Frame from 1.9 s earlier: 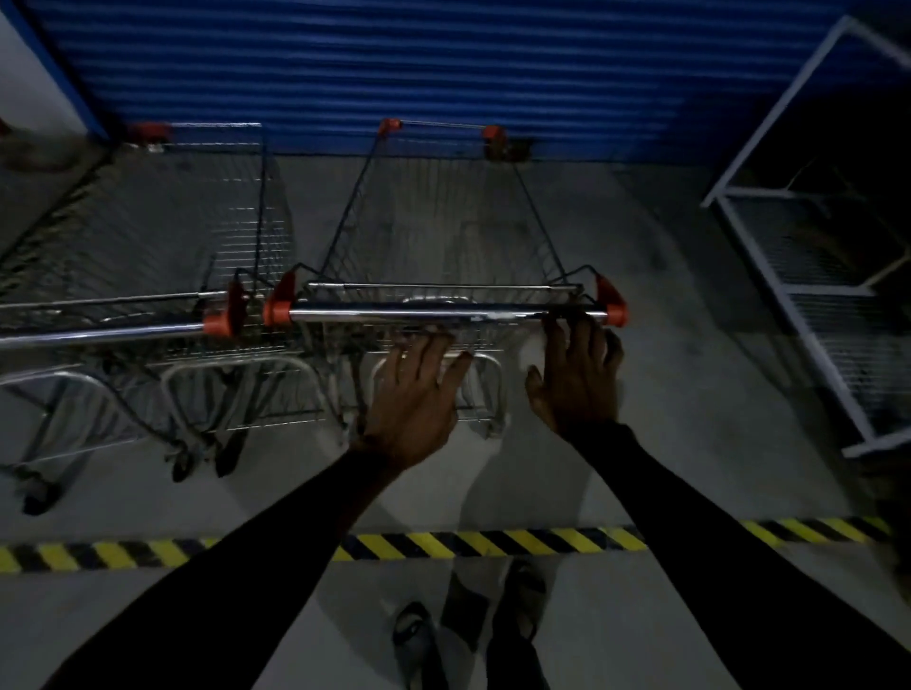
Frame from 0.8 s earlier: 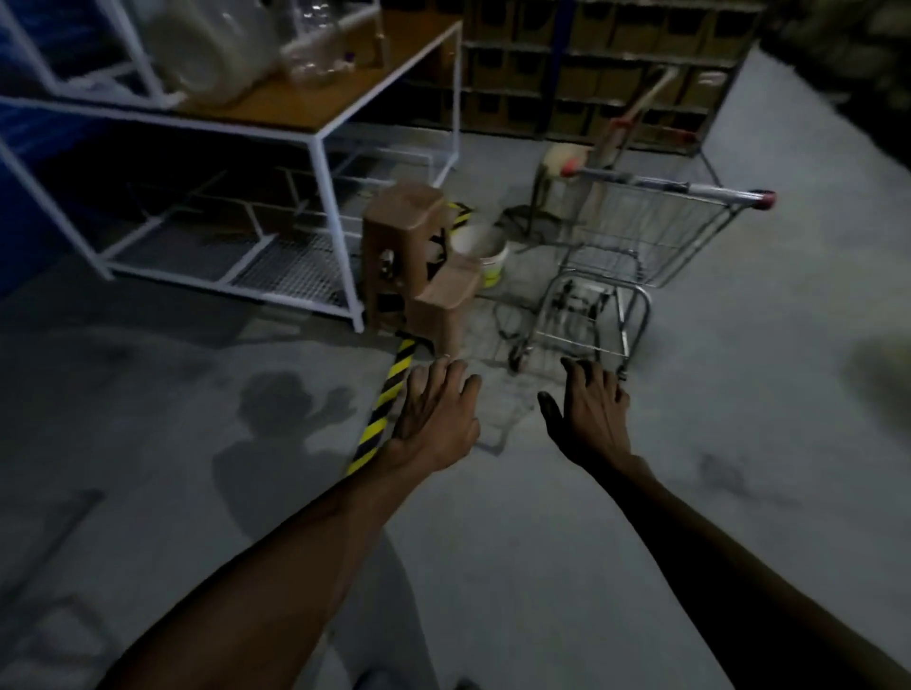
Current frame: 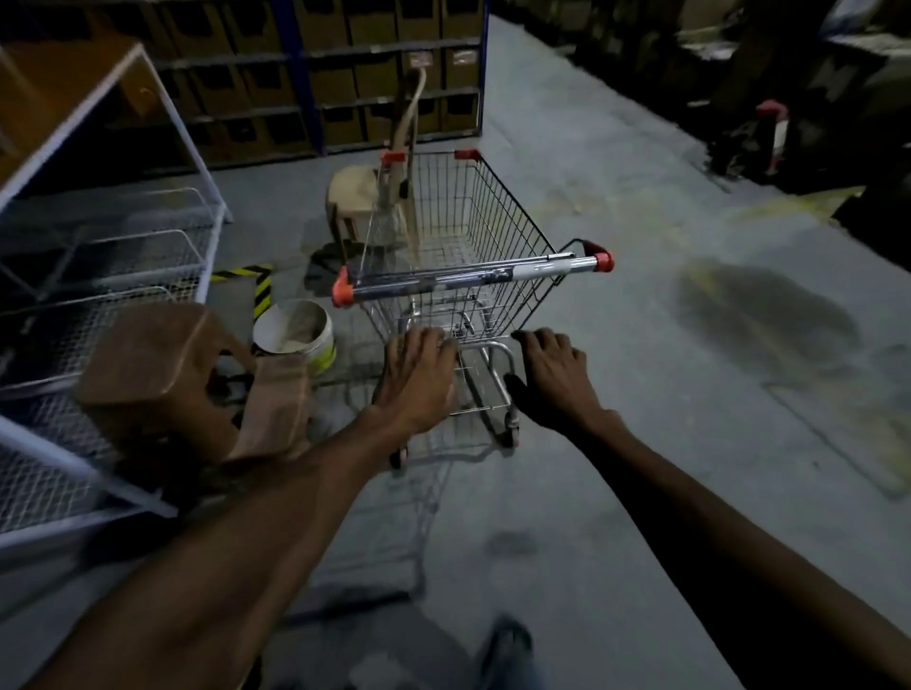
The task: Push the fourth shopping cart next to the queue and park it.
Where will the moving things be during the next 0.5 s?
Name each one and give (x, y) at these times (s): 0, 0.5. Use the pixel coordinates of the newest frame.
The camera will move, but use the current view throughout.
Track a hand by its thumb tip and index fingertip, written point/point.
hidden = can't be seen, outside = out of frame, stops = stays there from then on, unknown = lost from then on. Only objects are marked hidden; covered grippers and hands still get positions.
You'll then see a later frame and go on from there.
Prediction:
left hand: (449, 389)/(450, 348) (453, 272)/(448, 253)
right hand: (504, 379)/(517, 336) (492, 253)/(507, 249)

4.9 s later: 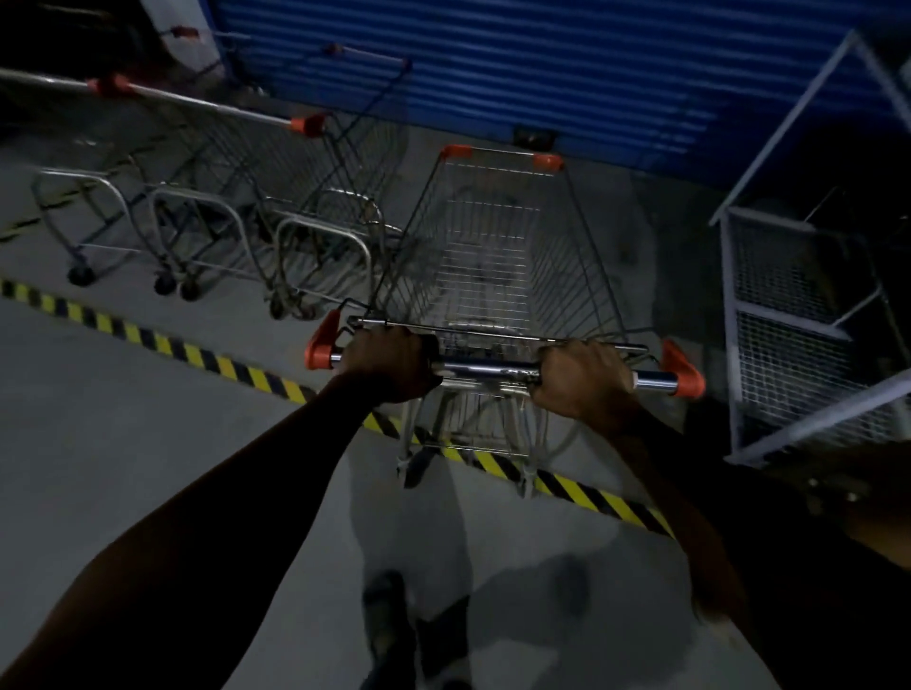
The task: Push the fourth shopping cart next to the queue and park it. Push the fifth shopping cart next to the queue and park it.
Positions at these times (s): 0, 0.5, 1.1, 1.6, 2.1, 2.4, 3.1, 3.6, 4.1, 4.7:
wire shopping cart with white-taped handle: (495, 277) (493, 151) (501, 88) (487, 75) (466, 80) (449, 82) (435, 92) (439, 92) (439, 92) hidden
left hand: (440, 375)/(427, 352) (468, 232)/(460, 219) (478, 153)/(463, 148) (449, 139)/(446, 129) (426, 143)/(427, 137) (411, 147)/(413, 143) (397, 156)/(399, 147) (424, 187)/(436, 156) (476, 293)/(508, 281) (420, 591)/(471, 622)
right hand: (528, 388)/(549, 375) (531, 237)/(548, 234) (532, 157)/(544, 158) (503, 144)/(517, 143) (485, 152)/(498, 153) (470, 155)/(481, 155) (458, 166)/(470, 163) (476, 177)/(500, 153) (535, 347)/(576, 358) outside

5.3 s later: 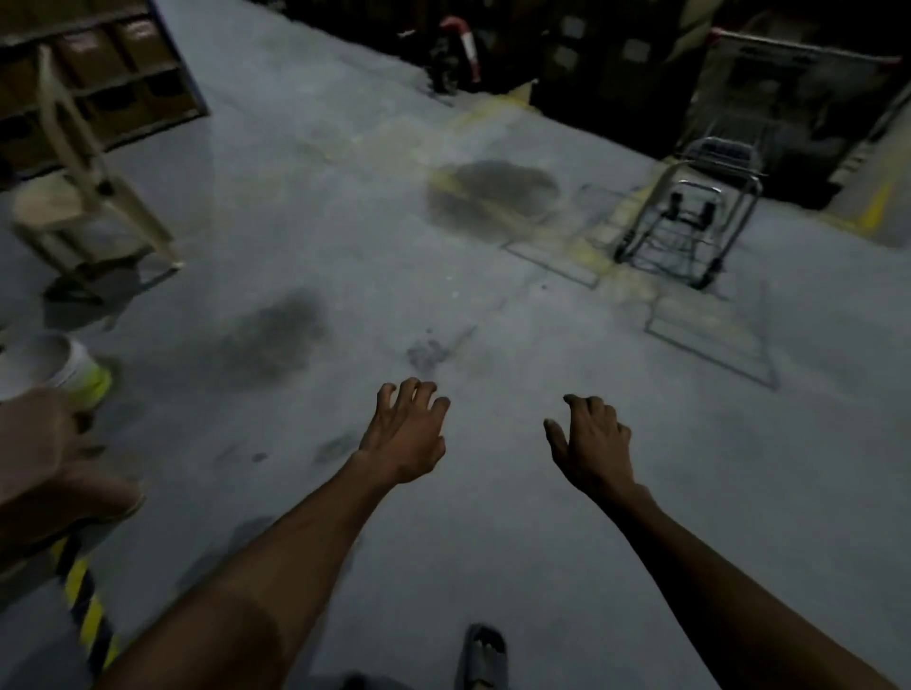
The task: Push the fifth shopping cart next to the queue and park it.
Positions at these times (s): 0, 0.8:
left hand: (442, 433)/(445, 395) (611, 233)/(619, 215)
right hand: (549, 423)/(571, 403) (696, 247)/(712, 247)

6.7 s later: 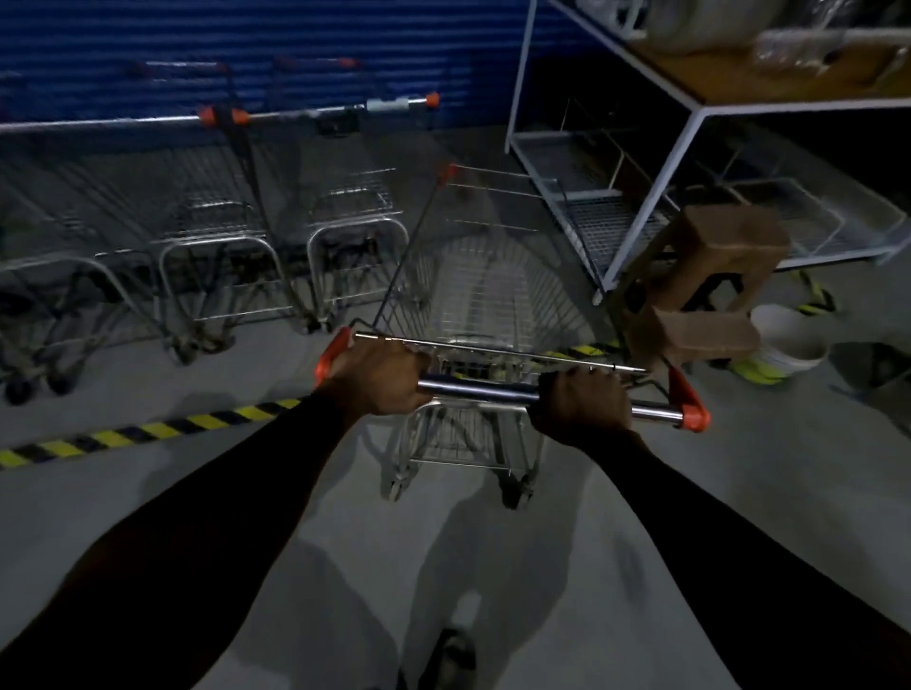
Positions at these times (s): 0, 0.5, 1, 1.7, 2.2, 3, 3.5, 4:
wire shopping cart missing one red corner: (491, 296) (534, 185) (529, 126) (517, 97) (516, 96) (521, 99) stops
left hand: (435, 392)/(419, 372) (523, 239)/(510, 227) (534, 157)/(526, 151) (515, 125)/(512, 118) (514, 129)/(509, 122) (514, 130)/(514, 123) (510, 128)/(506, 125) (508, 120)/(501, 122)
right hand: (540, 408)/(565, 406) (602, 240)/(610, 247) (585, 147)/(592, 163) (573, 123)/(576, 122) (570, 124)/(573, 125) (574, 129)/(577, 129) stops

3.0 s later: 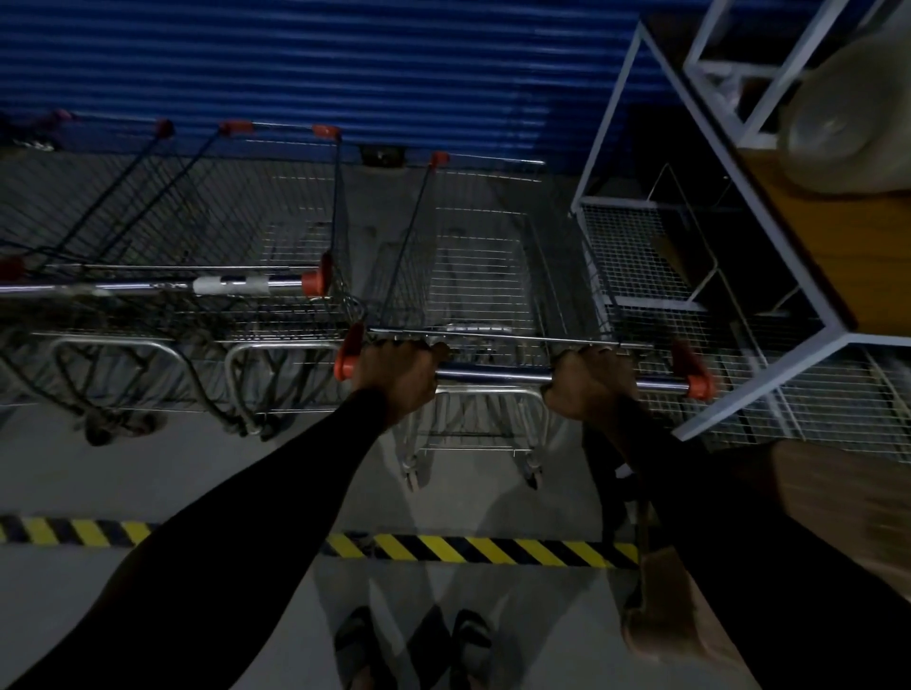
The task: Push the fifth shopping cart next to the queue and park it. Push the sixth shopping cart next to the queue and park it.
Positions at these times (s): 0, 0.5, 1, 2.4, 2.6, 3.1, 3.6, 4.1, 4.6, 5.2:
wire shopping cart with white-taped handle: (253, 230) (253, 230) (253, 230) (255, 232) (264, 232) (261, 248) (253, 259) (249, 263) (245, 263) (239, 265)
wire shopping cart missing one red corner: (494, 277) (496, 281) (497, 283) (560, 275) stops
left hand: (430, 374)/(441, 352) (423, 370)/(427, 353) (416, 363)/(418, 347) (126, 328)/(118, 281) (137, 310)/(130, 284) (98, 318)/(96, 307) (82, 346)/(76, 339) (77, 359)/(65, 350) (63, 363)/(56, 354) (53, 373)/(51, 356)
right hand: (548, 390)/(563, 379) (544, 396)/(561, 386) (541, 396)/(554, 382) (174, 314)/(206, 279) (175, 306)/(199, 271) (170, 327)/(198, 320) (163, 344)/(194, 340) (158, 359)/(191, 350) (156, 363)/(187, 354) (157, 367)/(187, 359)

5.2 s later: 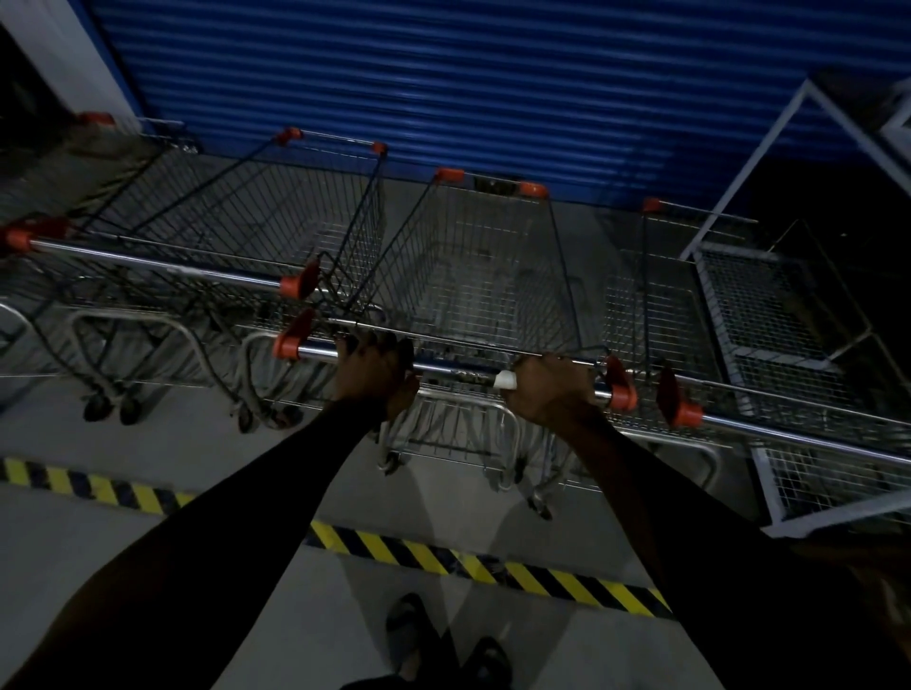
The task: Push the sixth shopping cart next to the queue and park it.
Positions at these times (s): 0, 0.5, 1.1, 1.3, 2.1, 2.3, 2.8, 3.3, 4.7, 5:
wire shopping cart with red corners: (268, 232) (268, 232) (268, 232) (268, 232) (253, 228) (246, 237) (216, 245) (200, 245) (144, 239) (118, 233)
left hand: (408, 382)/(395, 364) (429, 381)/(402, 342) (283, 292)/(272, 270) (229, 279)/(226, 264) (114, 268)/(112, 264) (100, 279)/(101, 270) (86, 298)/(90, 293) (85, 307)/(90, 298) (71, 323)/(75, 295) (33, 313)/(43, 283)
right hand: (503, 388)/(520, 382) (482, 369)/(510, 360) (308, 295)/(337, 294) (237, 273)/(264, 268) (207, 289)/(232, 278) (195, 312)/(253, 283) (167, 331)/(203, 320) (169, 332)/(205, 319) (126, 334)/(175, 320) (96, 302)/(158, 287)

